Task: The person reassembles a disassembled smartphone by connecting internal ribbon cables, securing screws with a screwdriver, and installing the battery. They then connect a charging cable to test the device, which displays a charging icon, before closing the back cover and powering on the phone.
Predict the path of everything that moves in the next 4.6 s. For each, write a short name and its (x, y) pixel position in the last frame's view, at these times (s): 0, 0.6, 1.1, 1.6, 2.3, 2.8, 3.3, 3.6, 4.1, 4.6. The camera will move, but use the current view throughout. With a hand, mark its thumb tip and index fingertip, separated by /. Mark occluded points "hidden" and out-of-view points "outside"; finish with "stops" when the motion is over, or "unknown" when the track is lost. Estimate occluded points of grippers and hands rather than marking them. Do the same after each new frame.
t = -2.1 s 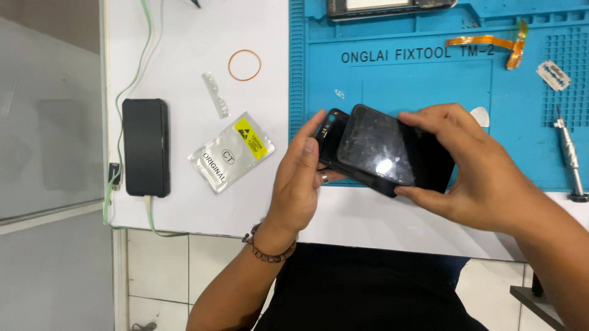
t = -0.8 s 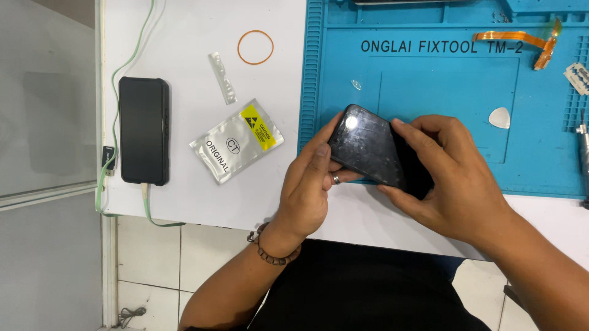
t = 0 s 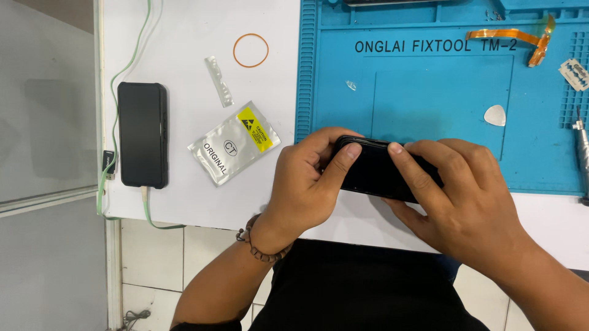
black OPPO smartphone with back cover: (387, 171) (384, 183) (384, 186) (391, 194) (402, 213) (407, 214) (405, 214) (416, 211) (421, 205) (436, 196)
left hand: (354, 149)/(359, 142) (366, 170)/(372, 158) (364, 175)/(373, 167) (375, 206)/(382, 177) (361, 221)/(375, 195) (382, 221)/(390, 212) (395, 221)/(401, 203) (394, 216)/(397, 206) (388, 209)/(392, 199) (408, 190)/(420, 180)
right hand: (383, 191)/(393, 148) (396, 194)/(393, 168) (398, 195)/(395, 171) (410, 197)/(401, 191) (427, 215)/(419, 221) (414, 235)/(423, 218) (432, 218)/(422, 205) (446, 214)/(431, 203) (453, 218)/(444, 190) (444, 216)/(455, 179)

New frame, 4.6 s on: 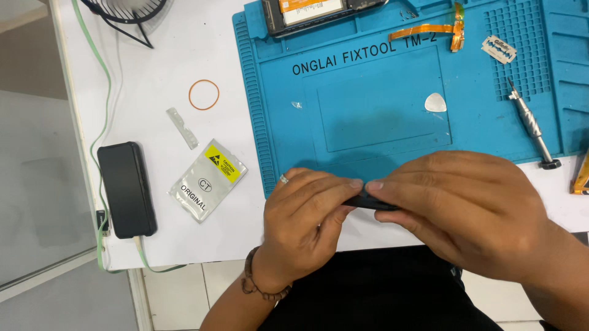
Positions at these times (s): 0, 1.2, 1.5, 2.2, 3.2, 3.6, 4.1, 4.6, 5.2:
black OPPO smartphone with back cover: (368, 200) (347, 194) (338, 194) (353, 197) (370, 185) (349, 196) (333, 198) (312, 221) (308, 213)
left hand: (344, 199)/(355, 188) (336, 202)/(334, 187) (319, 201)/(315, 189) (344, 206)/(335, 190) (344, 201)/(340, 185) (313, 194)/(313, 179) (308, 192)/(299, 178) (285, 218)/(288, 188) (293, 222)/(292, 186)
right hand: (378, 218)/(377, 182) (355, 197)/(350, 178) (352, 195)/(345, 177) (360, 204)/(358, 182) (388, 184)/(382, 155) (358, 214)/(368, 164) (342, 212)/(357, 192) (315, 255)/(327, 228) (316, 246)/(325, 228)

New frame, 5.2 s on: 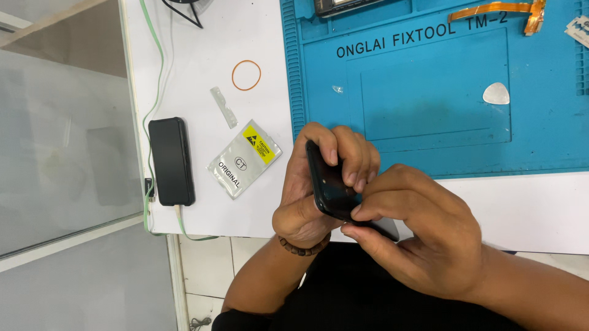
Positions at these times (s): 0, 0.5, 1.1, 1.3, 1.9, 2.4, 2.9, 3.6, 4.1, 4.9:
black OPPO smartphone with back cover: (342, 195) (341, 192) (337, 186) (336, 186) (344, 189) (342, 177) (344, 174) (316, 161) (339, 147) (392, 94)
left hand: (328, 200)/(329, 165) (325, 199)/(328, 164) (327, 196)/(331, 161) (328, 191)/(329, 160) (329, 183)/(330, 155) (330, 179)/(326, 150) (331, 172)/(326, 148) (290, 139)/(288, 121) (323, 120)/(312, 99) (353, 77)/(355, 33)
right hand: (347, 230)/(358, 212) (347, 226)/(361, 213) (364, 219)/(363, 207) (364, 211)/(365, 204) (363, 203)/(364, 195) (375, 197)/(380, 193) (377, 207)/(382, 198) (417, 173)/(427, 169) (436, 129)/(418, 115) (432, 69)/(359, 85)

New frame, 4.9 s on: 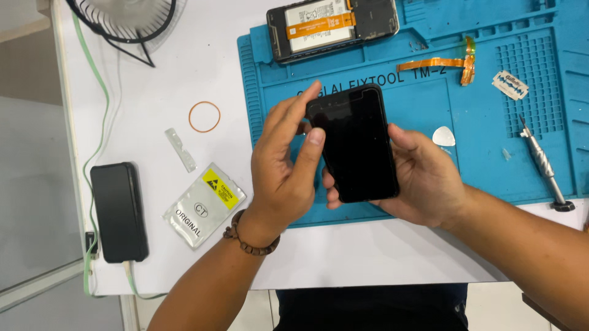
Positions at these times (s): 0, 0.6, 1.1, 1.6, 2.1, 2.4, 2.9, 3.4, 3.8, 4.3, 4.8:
black OPPO smartphone with back cover: (354, 144) (386, 118) (390, 113) (388, 115) (388, 114) (388, 114) (380, 124) (374, 133) (370, 148) (367, 158) (368, 161)
left hand: (315, 128)/(315, 84) (343, 158)/(337, 96) (359, 180)/(344, 101) (358, 181)/(343, 101) (359, 178)/(345, 101) (360, 177)/(346, 99) (344, 151)/(332, 97) (349, 160)/(347, 118) (353, 166)/(324, 97) (345, 162)/(332, 96) (338, 159)/(333, 100)
right hand: (390, 122)/(322, 133) (430, 105)/(347, 121) (430, 98)/(348, 124) (427, 100)/(346, 120) (429, 99)/(350, 114) (430, 98)/(352, 108) (438, 94)/(333, 125) (403, 108)/(340, 134) (379, 134)/(352, 128) (373, 142)/(343, 134) (376, 143)/(346, 132)

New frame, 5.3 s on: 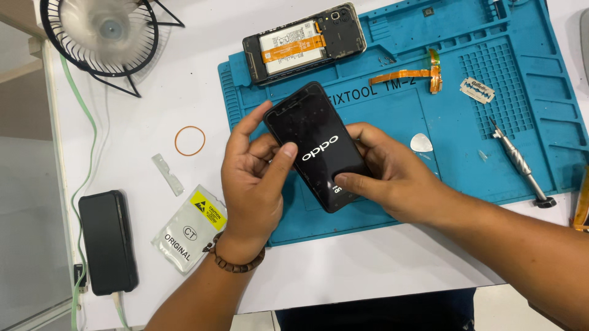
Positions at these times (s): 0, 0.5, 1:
left hand: (291, 146)/(268, 105) (288, 141)/(275, 116) (280, 137)/(274, 109)

